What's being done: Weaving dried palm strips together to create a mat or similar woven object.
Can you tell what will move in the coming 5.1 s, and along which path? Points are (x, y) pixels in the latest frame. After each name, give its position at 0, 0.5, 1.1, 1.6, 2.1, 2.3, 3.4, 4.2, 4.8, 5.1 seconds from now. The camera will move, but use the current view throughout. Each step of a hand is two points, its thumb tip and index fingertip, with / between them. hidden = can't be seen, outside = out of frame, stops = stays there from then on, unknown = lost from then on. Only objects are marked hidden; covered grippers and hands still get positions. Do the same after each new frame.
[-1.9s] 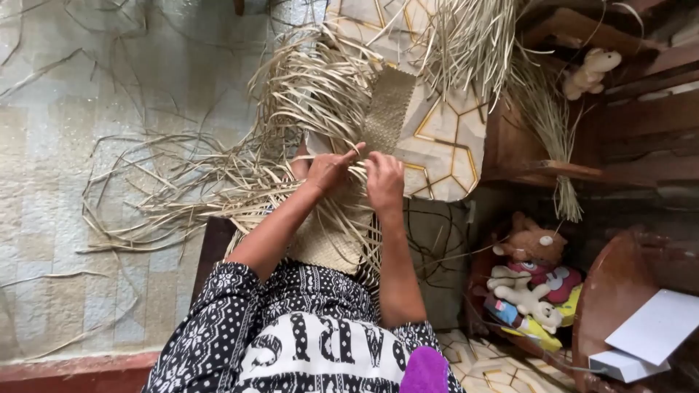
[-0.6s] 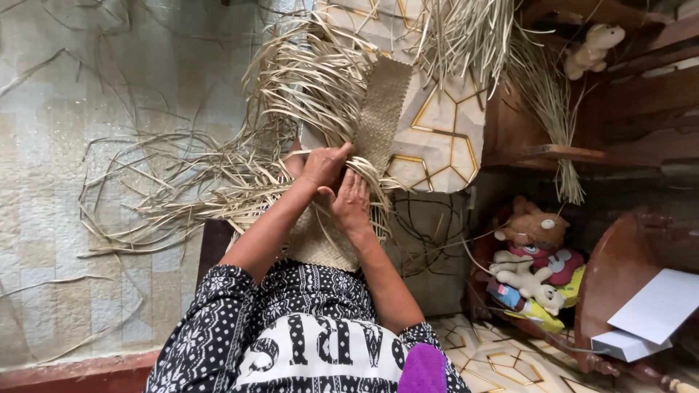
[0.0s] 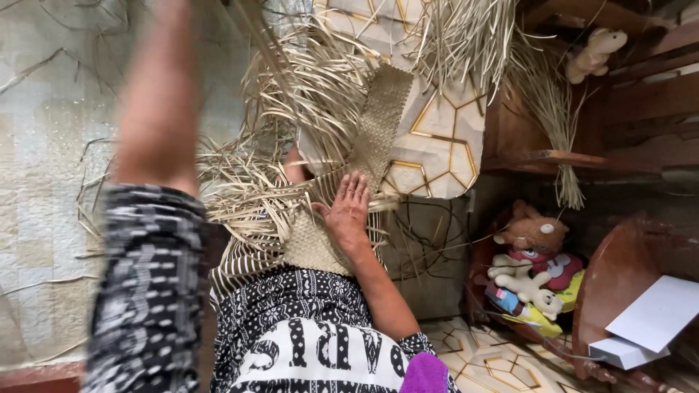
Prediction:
partly woven palm mat with loose strips: (349, 162) (343, 165) stops
left hand: outside (298, 102)/(300, 98) (342, 169)/(358, 152) (346, 202)/(346, 185) (340, 196)/(351, 180) (337, 196)/(350, 180) (333, 190)/(346, 174) (341, 192)/(353, 176) (347, 187)/(360, 170) (345, 189)/(359, 169)
right hand: (307, 206)/(347, 176) (321, 198)/(346, 174) (346, 189)/(349, 172) (341, 156)/(342, 144) (348, 163)/(341, 151) (348, 163)/(342, 158) (350, 162)/(352, 160) (352, 172)/(353, 165) (370, 135)/(365, 134) (384, 97)/(377, 74)

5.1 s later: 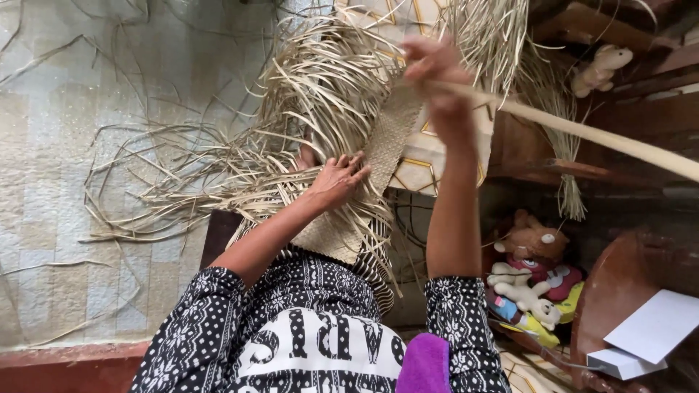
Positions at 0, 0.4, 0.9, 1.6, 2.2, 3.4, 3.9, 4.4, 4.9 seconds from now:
partly woven palm mat with loose strips: (359, 160) (358, 158) (357, 159) (352, 161) (345, 160) (356, 155) (358, 154) (363, 155) (358, 151)
left hand: (356, 183)/(371, 164) (357, 189)/(366, 166) (359, 191)/(363, 177) (279, 179)/(281, 179) (203, 172)/(209, 161) (315, 178)/(319, 175) (326, 173)/(327, 173) stops
right hand: (410, 84)/(406, 61) (371, 137)/(379, 116) (379, 121)/(391, 105) (381, 121)/(394, 107) (376, 121)/(388, 108) (325, 183)/(329, 178) (337, 176)/(341, 183) (335, 169)/(337, 170) (324, 168)/(334, 164)

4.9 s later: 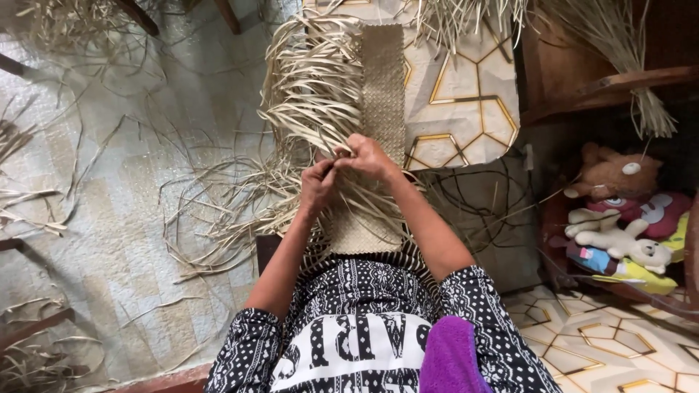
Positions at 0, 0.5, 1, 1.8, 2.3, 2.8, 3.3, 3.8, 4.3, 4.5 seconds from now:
left hand: (339, 168)/(340, 166) (345, 166)/(345, 169) (342, 172)/(349, 169) (335, 165)/(340, 166) (344, 163)/(348, 164) (354, 164)/(354, 170) (341, 160)/(345, 158) (337, 156)/(341, 156) (343, 160)/(345, 163) (346, 162)/(349, 164)
right hand: (334, 167)/(344, 159) (341, 168)/(352, 168) (330, 162)/(341, 163) (348, 180)/(355, 169) (350, 172)/(357, 173) (335, 152)/(336, 143) (347, 164)/(348, 154) (345, 172)/(350, 161) (345, 164)/(353, 166) (355, 166)/(361, 158)

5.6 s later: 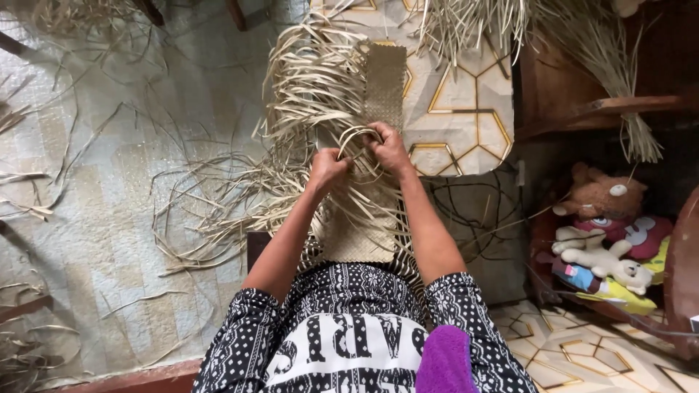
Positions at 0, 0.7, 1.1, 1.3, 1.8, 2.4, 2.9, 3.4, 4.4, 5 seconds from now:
right hand: (363, 144)/(362, 132) (343, 156)/(351, 144) (356, 159)/(358, 150) (359, 166)/(372, 178) (341, 159)/(350, 154) (354, 167)/(359, 162) (373, 163)/(364, 163) (371, 161)/(368, 152) (383, 163)/(376, 161) (372, 149)/(362, 136)

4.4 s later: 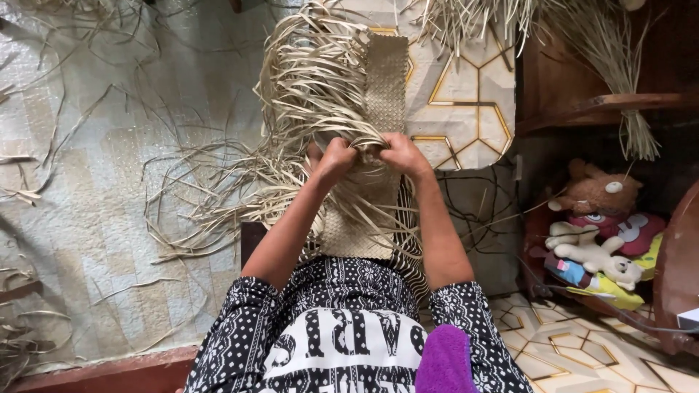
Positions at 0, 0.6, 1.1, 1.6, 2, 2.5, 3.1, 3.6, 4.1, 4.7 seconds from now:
left hand: (357, 155)/(359, 160) (354, 152)/(356, 154) (353, 149)/(348, 153) (349, 153)/(353, 146) (350, 150)/(350, 147) (362, 155)/(360, 147) (353, 146)/(361, 145) (355, 157)/(357, 149) (308, 10)/(304, 19) (313, 105)/(320, 98)
right hand: (382, 158)/(375, 156) (371, 143)/(362, 130) (371, 146)/(359, 130) (374, 147)/(357, 132) (377, 156)/(366, 139) (355, 149)/(358, 136) (566, 247)/(624, 284) (347, 200)/(364, 165) (334, 196)/(369, 161) (349, 196)/(375, 165)

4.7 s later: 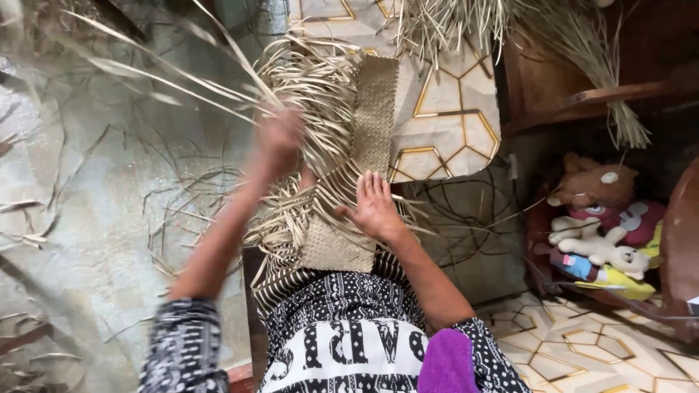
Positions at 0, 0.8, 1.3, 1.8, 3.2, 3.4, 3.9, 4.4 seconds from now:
left hand: (295, 122)/(302, 114) (360, 189)/(359, 156) (364, 190)/(364, 160) (364, 187)/(361, 158) (356, 264)/(374, 248) stops
right hand: (338, 207)/(362, 175) (350, 64)/(383, 26) (405, 76)/(415, 73) (349, 129)/(369, 101) (350, 121)/(370, 95) (350, 121)/(370, 95) (353, 118)/(374, 95) (358, 115)/(380, 96)

